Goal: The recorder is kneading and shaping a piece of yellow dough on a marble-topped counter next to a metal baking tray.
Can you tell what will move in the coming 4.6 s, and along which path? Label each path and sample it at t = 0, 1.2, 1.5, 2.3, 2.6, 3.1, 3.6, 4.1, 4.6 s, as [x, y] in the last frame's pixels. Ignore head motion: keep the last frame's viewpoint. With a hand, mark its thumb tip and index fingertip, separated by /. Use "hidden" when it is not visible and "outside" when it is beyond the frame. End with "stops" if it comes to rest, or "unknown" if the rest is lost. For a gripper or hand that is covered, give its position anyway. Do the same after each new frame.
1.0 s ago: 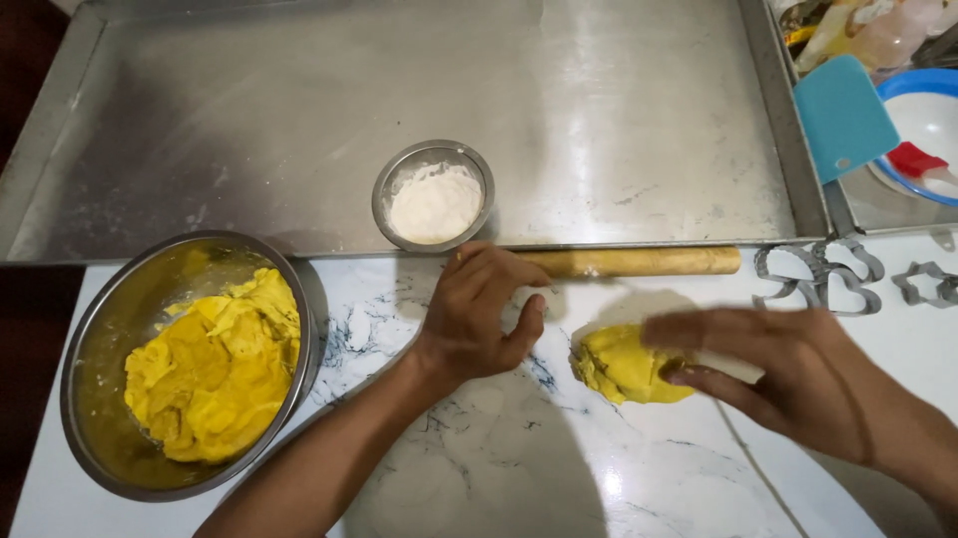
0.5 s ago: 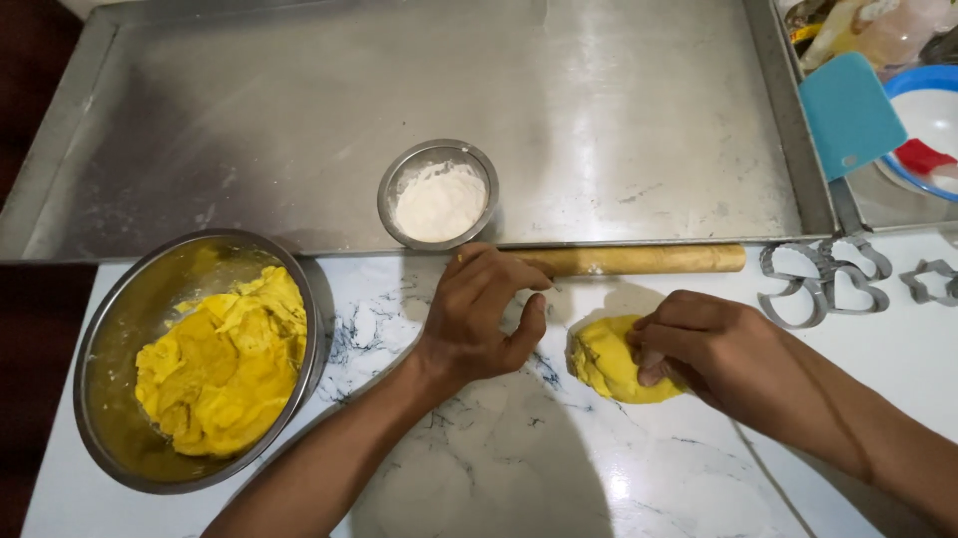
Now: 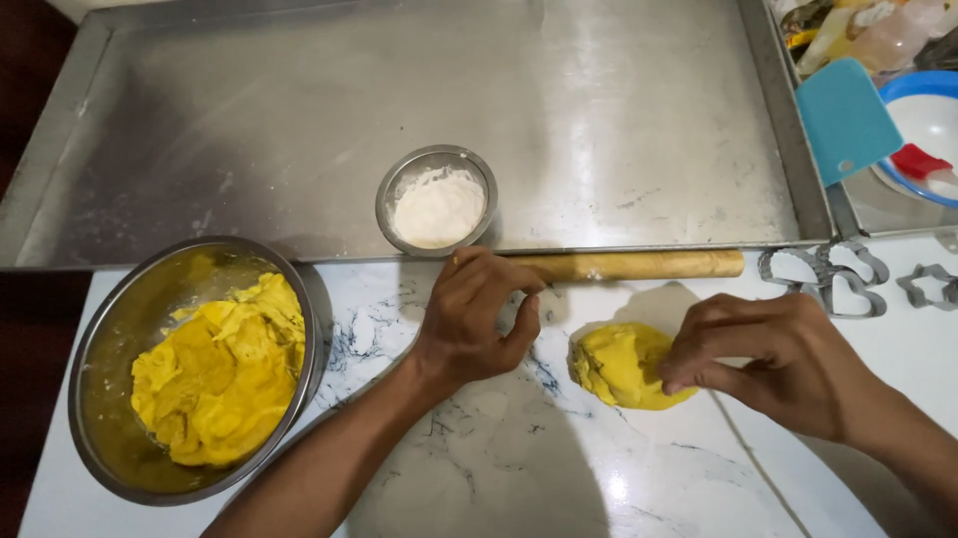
small lump of yellow dough: [632, 366] [631, 366] [623, 366] [638, 374] [643, 378] [641, 371] [619, 394] [618, 393] [636, 344]
left hand: [528, 297]/[533, 288] [530, 298]/[535, 292] [532, 298]/[538, 291] [689, 448]/[665, 289] [668, 461]/[652, 357] [689, 424]/[654, 287] [553, 276]/[585, 287] [506, 245]/[585, 270] [534, 256]/[573, 269]
right hand: [682, 388]/[670, 378] [679, 376]/[679, 362] [648, 413]/[611, 355] [727, 293]/[731, 311] [691, 331]/[689, 303] [683, 337]/[653, 273] [634, 474]/[580, 377] [636, 454]/[580, 375] [617, 340]/[637, 307]

